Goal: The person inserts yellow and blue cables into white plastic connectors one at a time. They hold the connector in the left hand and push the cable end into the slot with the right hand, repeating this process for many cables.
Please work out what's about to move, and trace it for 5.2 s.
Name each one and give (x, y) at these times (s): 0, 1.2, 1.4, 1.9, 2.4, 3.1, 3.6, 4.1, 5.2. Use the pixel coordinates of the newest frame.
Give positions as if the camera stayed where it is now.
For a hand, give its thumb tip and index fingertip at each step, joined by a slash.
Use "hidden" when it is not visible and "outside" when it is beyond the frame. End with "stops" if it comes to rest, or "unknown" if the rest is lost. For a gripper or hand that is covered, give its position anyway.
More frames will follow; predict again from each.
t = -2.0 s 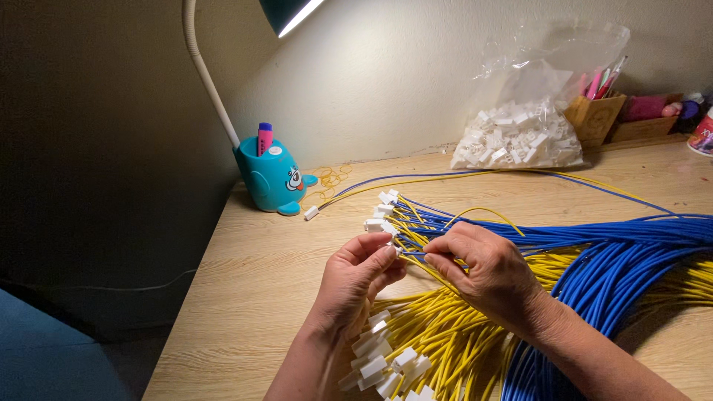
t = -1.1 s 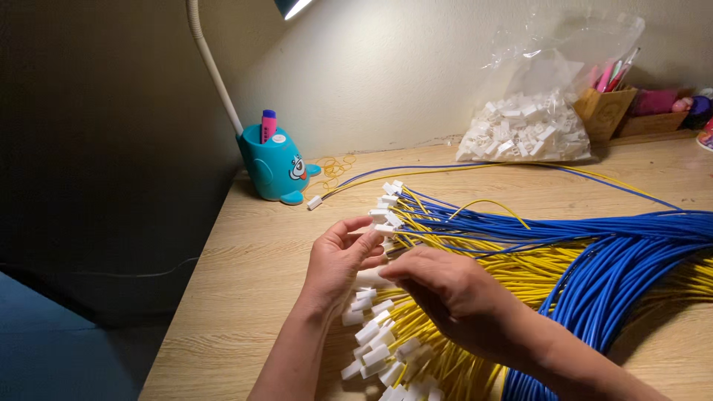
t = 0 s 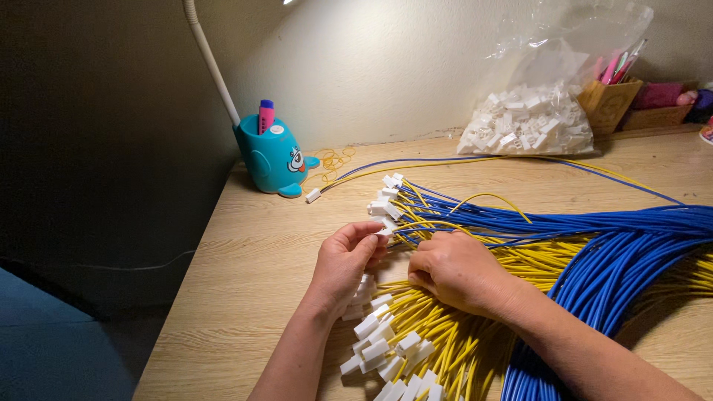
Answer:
white connector with yellow cable: hidden (371, 237) (371, 235) (377, 235) (379, 235) (380, 237) (383, 235) (385, 236) (377, 251)
blue cable: hidden hidden hidden (510, 392) (411, 227) (412, 238) (407, 242) (399, 241) hidden
left hand: (377, 237)/(383, 225) (376, 234)/(375, 224) (375, 233)/(374, 222) (373, 232)/(375, 223) (372, 230)/(374, 224) (372, 231)/(376, 226) (377, 231)/(379, 225) (381, 232)/(381, 227) (354, 223)/(357, 219)
right hand: (409, 277)/(424, 277) (503, 367)/(501, 365) (492, 393)/(493, 392) (516, 385)/(521, 391) (420, 227)/(418, 229) (422, 239)/(422, 240) (415, 245)/(419, 249) (405, 242)/(409, 247) (410, 269)/(411, 268)

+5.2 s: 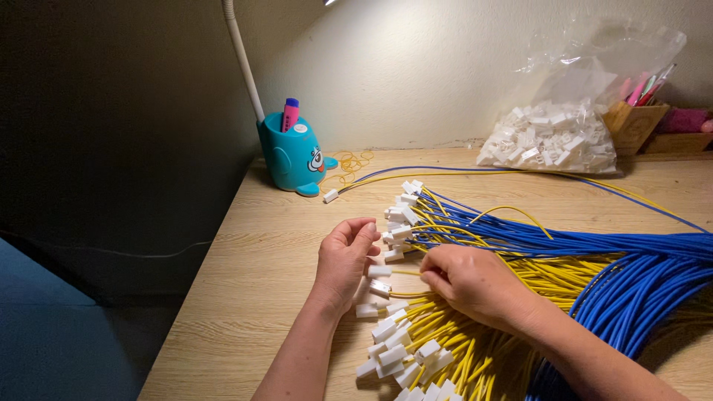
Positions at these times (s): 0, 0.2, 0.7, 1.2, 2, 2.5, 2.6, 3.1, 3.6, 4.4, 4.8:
white connector with yellow cable: (380, 271) (389, 247) (395, 243) (385, 236) (385, 235) (388, 235) (390, 234) (394, 235) (397, 235) (408, 236) (414, 240)
blue cable: hidden hidden hidden hidden (506, 400) (435, 230) (428, 232) (427, 238) stops
left hand: (373, 226)/(376, 222) (370, 213)/(381, 222) (391, 232)/(394, 234) (382, 236)/(383, 226) (382, 233)/(384, 225) (384, 234)/(385, 222) (386, 236)/(387, 222) (388, 237)/(391, 225) (389, 237)/(393, 226) (402, 236)/(404, 223) (408, 240)/(410, 228)
right hand: (426, 276)/(426, 275) (431, 264)/(434, 267) (439, 263)/(440, 259) outside (506, 382)/(517, 389) (445, 228)/(440, 224) (437, 232)/(434, 230) (436, 241)/(432, 237) (438, 237)/(435, 238) (434, 239)/(435, 243) (434, 239)/(435, 244)

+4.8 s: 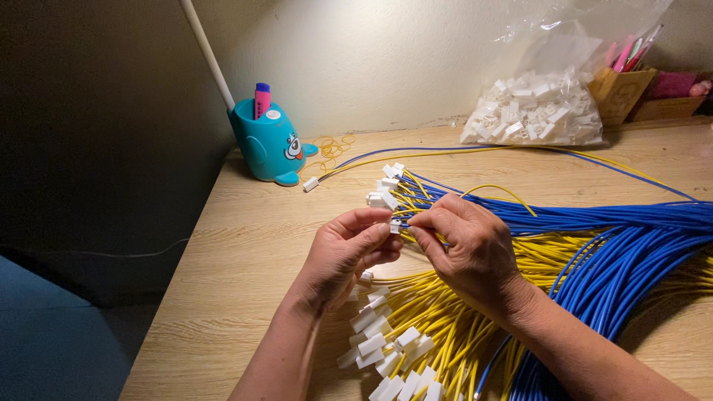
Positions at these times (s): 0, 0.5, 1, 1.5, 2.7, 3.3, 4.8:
white connector with yellow cable: (365, 276) (365, 276) (370, 278) (368, 260) (380, 234) (392, 237) hidden
blue cable: (486, 373) (486, 373) (486, 373) (477, 367) (410, 232) (410, 235) hidden
left hand: (387, 226)/(389, 214) (365, 240)/(348, 217) (371, 285)/(375, 274) (372, 264)/(374, 266) (375, 236)/(382, 224) (390, 237)/(395, 227) (345, 208)/(362, 228)
right hand: (412, 225)/(414, 230) (421, 229)/(414, 217) (528, 375)/(519, 376) (475, 360)/(486, 360) (424, 234)/(427, 236) (422, 236)/(422, 239) (413, 242)/(416, 244)

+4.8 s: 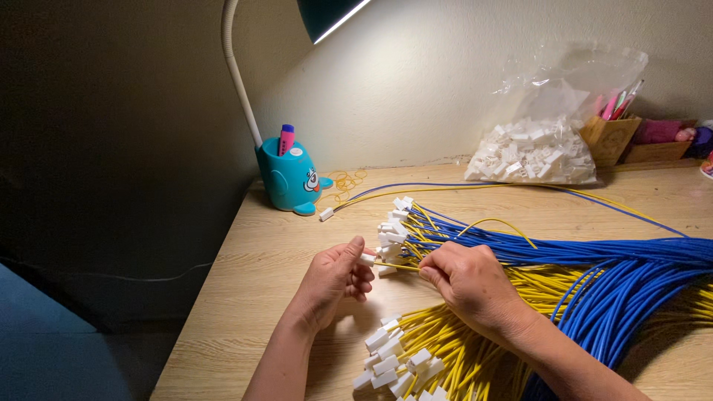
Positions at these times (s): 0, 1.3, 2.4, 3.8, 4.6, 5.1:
white connector with yellow cable: (367, 260) (378, 254) (392, 257) (394, 259) (409, 264) (411, 265)
blue cable: hidden outside (426, 253) (428, 260) (426, 265) (425, 266)
left hand: (360, 237)/(375, 256) (373, 252)/(379, 241) (386, 254)/(392, 247) (386, 254)/(392, 247) (403, 260)/(405, 255) (409, 260)/(408, 252)
right hand: (422, 271)/(425, 273) outside (439, 257)/(438, 256) (438, 263)/(441, 262) (434, 265)/(436, 265) (432, 266)/(434, 267)

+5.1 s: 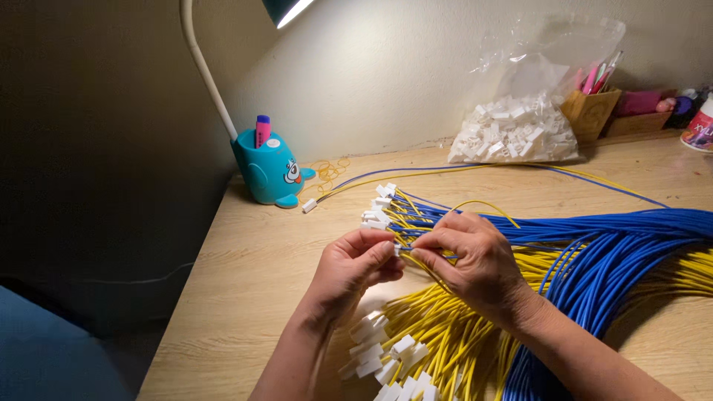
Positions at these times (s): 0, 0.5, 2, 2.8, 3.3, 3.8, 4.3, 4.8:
white connector with yellow cable: (396, 250) (375, 224) hidden hidden hidden hidden hidden hidden
white connector with yellow cable: hidden hidden (370, 243) (364, 243) (355, 240) (369, 235) (374, 235) (382, 243)
blue cable: hidden hidden hidden (520, 379) (486, 279) (408, 235) (407, 235) (407, 243)
left hand: (393, 244)/(393, 236) (369, 233)/(362, 214) (370, 246)/(374, 234) (370, 243)/(375, 239) (361, 237)/(361, 230) (367, 234)/(373, 222) (374, 233)/(378, 225) (387, 244)/(391, 232)
right hand: (416, 249)/(417, 250) (389, 306)/(398, 313) (510, 380)/(513, 386) (524, 389)/(535, 398) (508, 277)/(500, 277) (417, 240)/(417, 236) (418, 238)/(420, 235) (411, 246)/(414, 244)

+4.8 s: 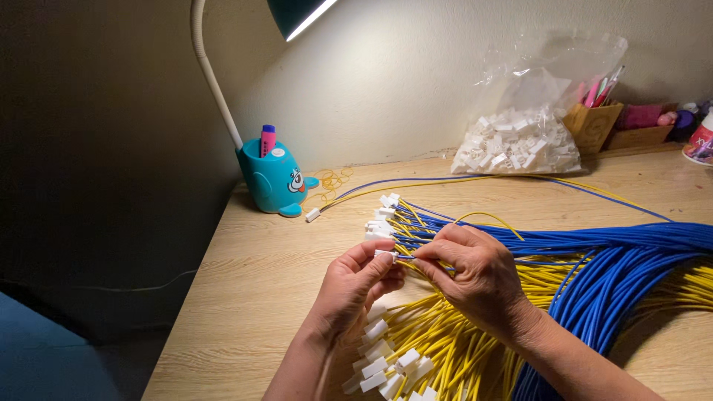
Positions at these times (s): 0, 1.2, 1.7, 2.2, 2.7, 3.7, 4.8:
left hand: (390, 258)/(394, 245) (370, 242)/(387, 253) (382, 253)/(382, 249) (379, 253)/(380, 244) (380, 256)/(382, 246) (380, 254)/(381, 249) (395, 261)/(392, 254)
right hand: (414, 260)/(417, 258) (414, 271)/(418, 270) (460, 305)/(465, 308) outside outside (429, 263)/(430, 265) (419, 267)/(426, 272)

